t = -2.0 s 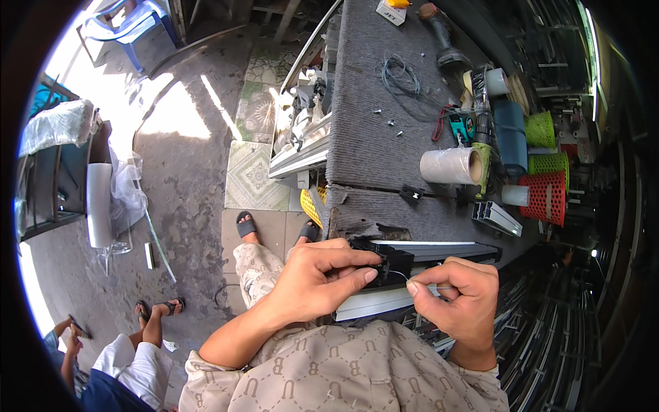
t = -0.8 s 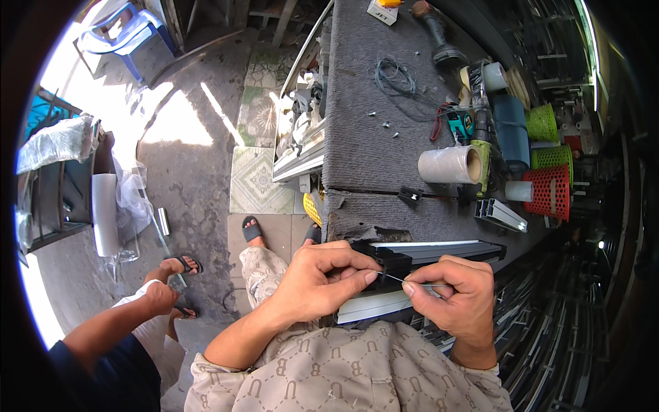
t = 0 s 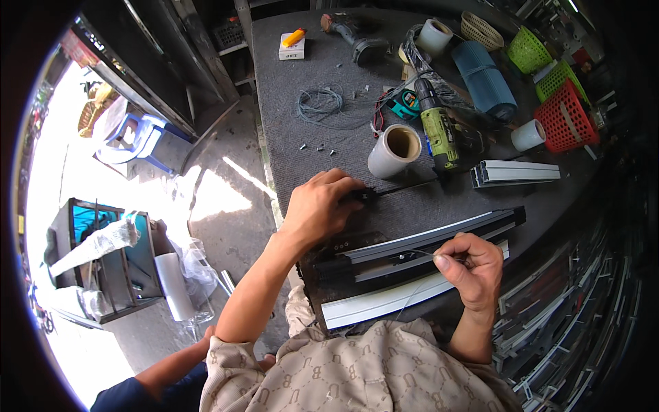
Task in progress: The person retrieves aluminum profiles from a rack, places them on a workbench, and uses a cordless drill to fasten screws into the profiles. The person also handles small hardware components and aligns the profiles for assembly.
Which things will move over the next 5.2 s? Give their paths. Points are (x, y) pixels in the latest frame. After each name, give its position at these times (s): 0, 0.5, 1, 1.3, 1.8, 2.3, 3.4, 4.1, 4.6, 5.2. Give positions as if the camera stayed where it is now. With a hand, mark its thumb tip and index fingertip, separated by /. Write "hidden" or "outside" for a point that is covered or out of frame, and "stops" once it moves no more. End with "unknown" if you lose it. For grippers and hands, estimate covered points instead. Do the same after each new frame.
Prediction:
small black plastic end piece: (359, 196) (248, 199) (239, 246) hidden hidden hidden (265, 288) (260, 259) (257, 246) (262, 245)
thin gray cord: (422, 252) (411, 257) (396, 259) (372, 265) (347, 268) (355, 271) (293, 267) (287, 261) (284, 258) (280, 253)
left hand: (357, 208)/(360, 186) (234, 205)/(248, 174) (217, 243)/(234, 236) (290, 269)/(290, 261) (313, 272)/(312, 266) (328, 278)/(334, 271) (273, 268)/(284, 269) (255, 264)/(270, 233) (253, 253)/(259, 232) (254, 255)/(270, 225)
right hand: (438, 257)/(438, 255) (425, 260)/(427, 254) (414, 264)/(417, 258) (389, 269)/(390, 260) (367, 273)/(370, 266) (370, 277)/(369, 264) (315, 286)/(310, 257) (300, 264)/(299, 258) (299, 264)/(298, 258) (297, 260)/(294, 255)

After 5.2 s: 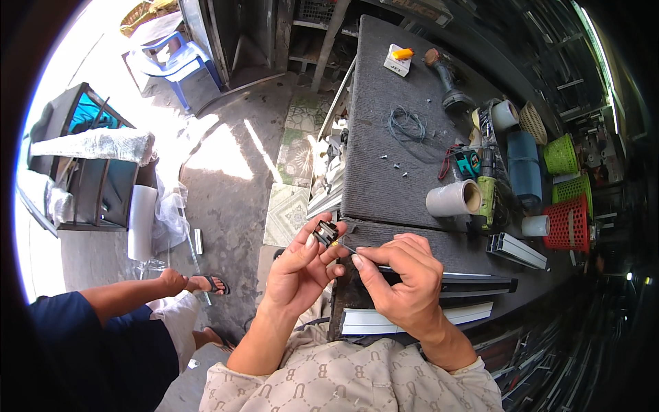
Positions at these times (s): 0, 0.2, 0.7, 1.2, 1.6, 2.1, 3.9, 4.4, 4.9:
small black plastic end piece: (325, 233) (329, 239) (351, 250) (363, 269) (397, 309) (400, 298) (325, 283) hidden hidden
thin gray cord: (348, 248) (349, 248) (332, 242) (332, 263) (382, 274) (369, 284) (363, 286) (375, 285) (379, 286)
left hand: (308, 239)/(325, 214) (311, 245)/(323, 216) (332, 262)/(329, 234) (298, 262)/(294, 254) (283, 404)/(303, 406) (353, 327)/(350, 313) (325, 285)/(343, 272) (368, 291)/(368, 280) (369, 287)/(369, 284)
right hand: (363, 261)/(364, 255) (362, 261)/(366, 256) (356, 270)/(362, 239) (365, 283)/(371, 256) (398, 325)/(405, 293) (400, 308)/(405, 282) (387, 280)/(394, 276) (381, 287)/(385, 280) (408, 279)/(411, 275)

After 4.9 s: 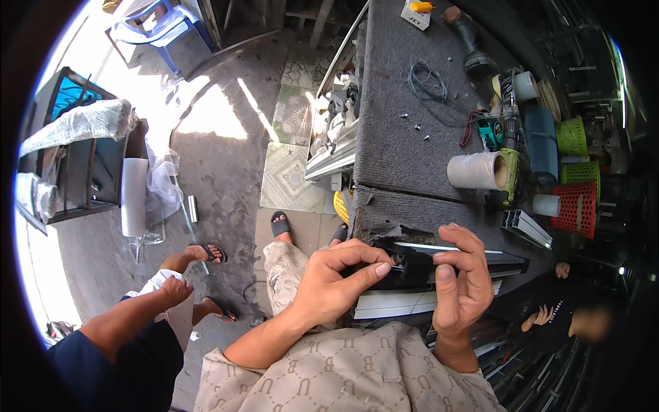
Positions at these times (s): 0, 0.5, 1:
right hand: (434, 264)/(436, 258) (445, 256)/(437, 249) (437, 256)/(432, 248)

